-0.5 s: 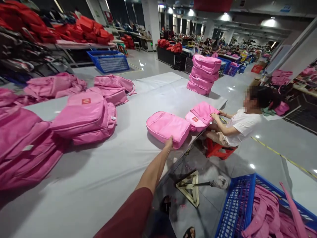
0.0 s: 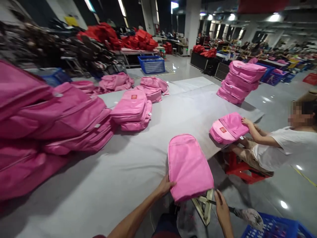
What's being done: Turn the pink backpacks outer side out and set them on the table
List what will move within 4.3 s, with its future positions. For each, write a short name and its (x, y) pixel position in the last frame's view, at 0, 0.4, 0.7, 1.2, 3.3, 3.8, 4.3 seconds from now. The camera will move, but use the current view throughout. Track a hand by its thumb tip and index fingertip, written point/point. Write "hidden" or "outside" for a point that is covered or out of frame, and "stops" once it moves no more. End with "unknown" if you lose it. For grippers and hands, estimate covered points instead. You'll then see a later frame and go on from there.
pink backpack: (189, 167) (178, 181) (170, 172) (162, 183) (168, 215) outside (248, 216)
left hand: (179, 182)/(178, 172) (159, 213)/(160, 204) (151, 191)/(134, 177) (147, 199)/(138, 185) unknown

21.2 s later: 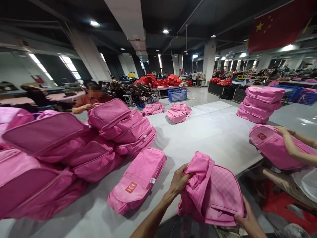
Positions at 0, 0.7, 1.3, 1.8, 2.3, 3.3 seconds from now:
pink backpack: (211, 192) outside outside (291, 225) (289, 235) outside
left hand: (192, 174)/(196, 165) (256, 218)/(254, 190) (285, 220)/(301, 217) (296, 198)/(279, 196) (298, 210)/(281, 211) (275, 193)/(264, 197)
right hand: (236, 208)/(235, 194) outside/(274, 230) outside unknown

